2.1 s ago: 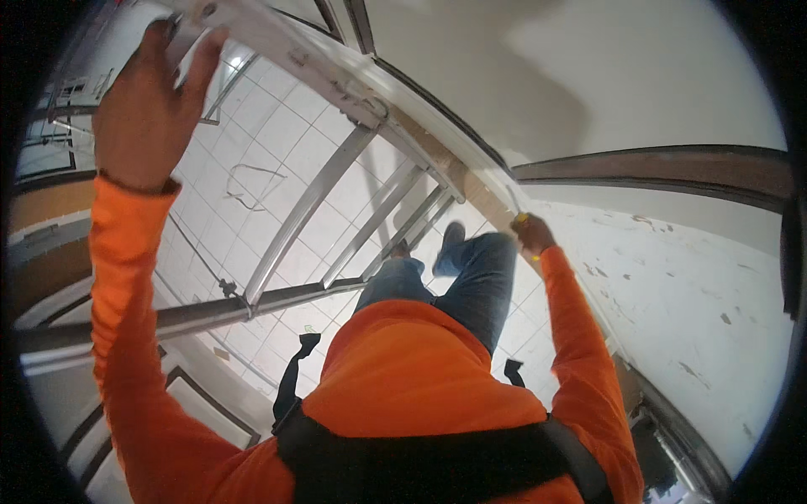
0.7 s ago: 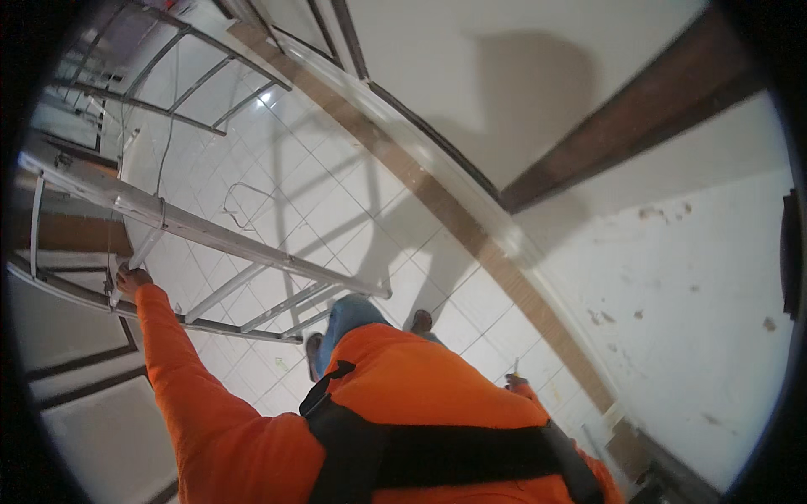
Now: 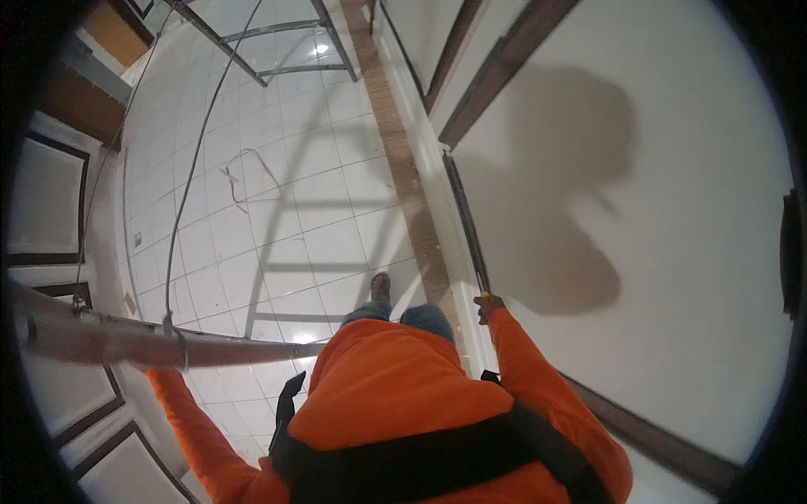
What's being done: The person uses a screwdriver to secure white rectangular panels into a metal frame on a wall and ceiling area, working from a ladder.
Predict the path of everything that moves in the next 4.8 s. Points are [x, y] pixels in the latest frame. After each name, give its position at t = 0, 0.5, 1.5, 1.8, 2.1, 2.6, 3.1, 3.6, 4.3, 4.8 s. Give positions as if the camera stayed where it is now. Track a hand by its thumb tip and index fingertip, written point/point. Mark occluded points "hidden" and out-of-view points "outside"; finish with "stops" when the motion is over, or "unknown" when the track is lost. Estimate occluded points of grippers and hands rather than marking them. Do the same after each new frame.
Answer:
red and yellow screwdriver: [485, 297] [422, 217] [419, 208] [436, 160] [428, 131] outside hidden hidden hidden [653, 8]
small dark screw: hidden hidden hidden hidden hidden [574, 8] outside outside outside outside
left hand: [146, 319]/[133, 318] [316, 342]/[311, 347] [342, 214]/[346, 218] [425, 165]/[426, 170] [407, 135]/[410, 140] outside/[580, 15] outside outside outside [576, 3]/outside
right hand: [473, 299]/[478, 302] [420, 220]/[427, 221] [414, 210]/[418, 206] [426, 157]/[433, 162] [418, 122]/[418, 130] outside unknown

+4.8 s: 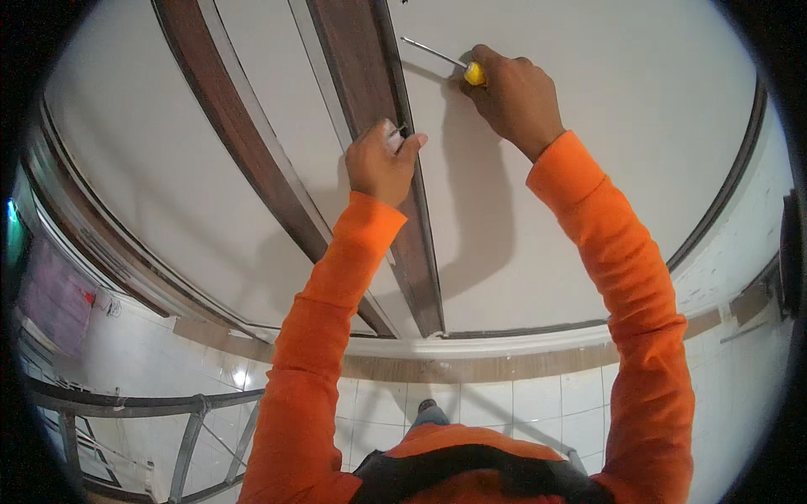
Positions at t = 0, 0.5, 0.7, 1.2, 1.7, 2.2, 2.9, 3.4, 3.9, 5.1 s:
red and yellow screwdriver: [474, 73] [452, 112] [453, 106] [478, 105] [501, 120] [502, 140] [537, 278] [534, 301] [514, 306] outside
small dark screw: [398, 129] [395, 135] [394, 137] [406, 163] [419, 193] [434, 227] [480, 215] [478, 237] [453, 214] outside
left hand: [425, 145]/[396, 149] [419, 145]/[399, 156] [414, 144]/[393, 154] [433, 166]/[424, 167] [477, 207]/[459, 219] [434, 220]/[442, 220] [468, 218]/[489, 218] [468, 236]/[484, 232] [453, 219]/[473, 228] outside
right hand: [461, 83]/[477, 70] [438, 116]/[456, 104] [436, 114]/[455, 103] [442, 102]/[469, 118] [469, 117]/[486, 135] [469, 137]/[507, 147] [542, 301]/[558, 263] [536, 325]/[554, 288] [517, 343]/[539, 318] outside

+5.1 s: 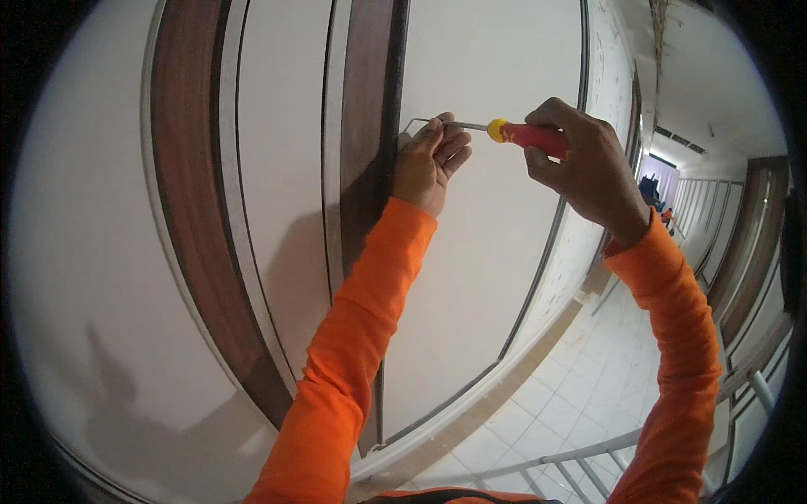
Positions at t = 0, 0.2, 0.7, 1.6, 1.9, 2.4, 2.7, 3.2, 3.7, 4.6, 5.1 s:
red and yellow screwdriver: [501, 131] [494, 124] [489, 117] [496, 118] [503, 122] [488, 121] [498, 123] [486, 123] [493, 122] [492, 111] [490, 109]
left hand: [436, 121]/[446, 116] [442, 128]/[455, 114] [455, 107]/[469, 104] [455, 111]/[463, 109] [459, 120]/[463, 108] [442, 110]/[451, 106] [446, 121]/[452, 110] [431, 115]/[445, 111] [443, 122]/[450, 111] [447, 107]/[454, 102] [445, 105]/[452, 101]
right hand: [532, 147]/[536, 129] [524, 137]/[528, 122] [527, 126]/[530, 91] [549, 130]/[542, 105] [553, 138]/[554, 115] [552, 134]/[534, 117] [551, 142]/[547, 123] [530, 142]/[523, 115] [541, 143]/[524, 121] [539, 130]/[522, 105] [524, 131]/[506, 101]

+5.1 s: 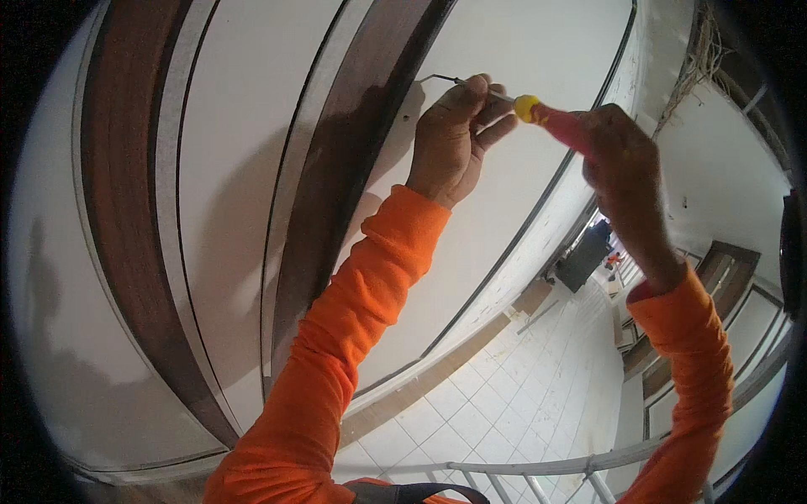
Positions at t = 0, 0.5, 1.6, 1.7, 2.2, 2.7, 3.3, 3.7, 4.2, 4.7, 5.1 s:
red and yellow screwdriver: [532, 111] [522, 109] [527, 106] [527, 101] [519, 102] [530, 96] [520, 105] [521, 76] [516, 85] [509, 88] [508, 88]
small dark screw: [446, 78] [437, 69] [443, 77] [442, 76] [437, 72] [442, 68] [435, 73] hidden hidden hidden [427, 69]
left hand: [477, 86]/[484, 85] [475, 75]/[487, 82] [477, 77]/[485, 82] [475, 78]/[484, 82] [458, 60]/[474, 84] [475, 71]/[488, 77] [461, 64]/[479, 82] [459, 60]/[471, 80] [459, 61]/[468, 78] [451, 57]/[469, 75] [451, 61]/[467, 75]
right hand: [559, 150]/[557, 111] [569, 125]/[557, 143] [565, 143]/[560, 109] [562, 144]/[564, 106] [558, 143]/[558, 95] [572, 128]/[569, 108] [567, 119]/[561, 116] [585, 116]/[582, 93] [571, 131]/[566, 101] [558, 120]/[543, 83] [555, 127]/[562, 93]

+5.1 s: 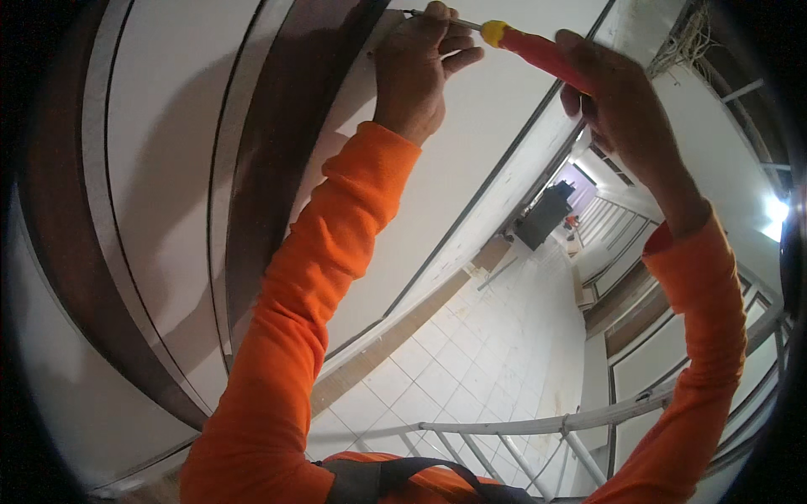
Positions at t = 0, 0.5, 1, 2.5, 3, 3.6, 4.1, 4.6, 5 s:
red and yellow screwdriver: [501, 35] [498, 32] [499, 40] [515, 24] [508, 33] [495, 33] [477, 28] [498, 28] [411, 430]
small dark screw: [409, 11] [407, 10] [415, 12] hidden hidden hidden [404, 11] [421, 129] [429, 202]
left hand: [437, 3]/[453, 21] [438, 11]/[449, 20] [446, 17]/[452, 24] [446, 2]/[465, 14] [448, 10]/[466, 13] [440, 22]/[449, 26] [428, 1]/[437, 21] [447, 8]/[459, 17] [452, 200]/[456, 216]
right hand: [551, 81]/[560, 48] [549, 75]/[554, 33] [547, 89]/[549, 47] [562, 75]/[533, 39] [556, 26]/outside [553, 69]/[514, 38] [513, 65]/[500, 34] [547, 54]/[516, 34] [643, 105]/[625, 106]

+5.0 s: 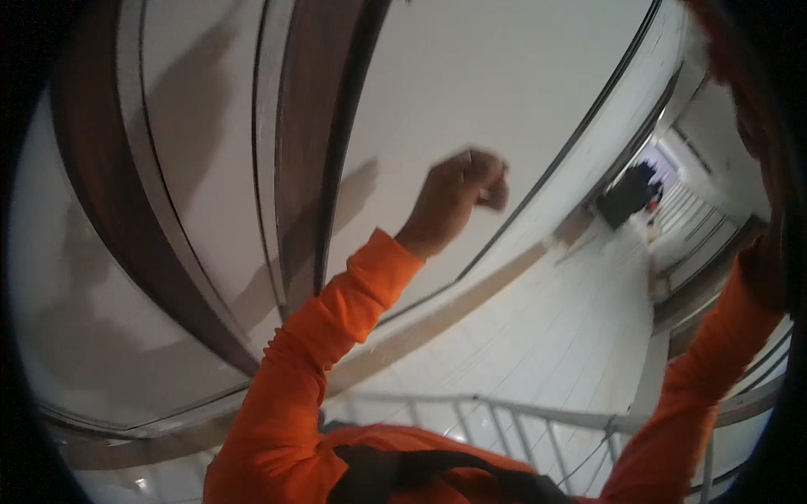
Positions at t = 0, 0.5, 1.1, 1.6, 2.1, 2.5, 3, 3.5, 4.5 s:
red and yellow screwdriver: [440, 407] [417, 463] [402, 420] [329, 378] [318, 369] [319, 367] [325, 363] [323, 364] [318, 366]
small dark screw: [470, 156] hidden hidden hidden [305, 365] [308, 364] hidden hidden [313, 358]
left hand: [496, 154]/[503, 173] [255, 446]/[249, 445] [311, 385]/[309, 388] [309, 360]/[305, 364] [308, 349]/[304, 354] stops
right hand: [713, 37]/[691, 42] [411, 459]/[417, 473] [402, 419]/[401, 429] [334, 385]/[332, 383] [321, 377]/[322, 373] [324, 376]/[322, 372] [331, 368]/[328, 368] [329, 367]/[322, 368] [326, 372]/[316, 373]

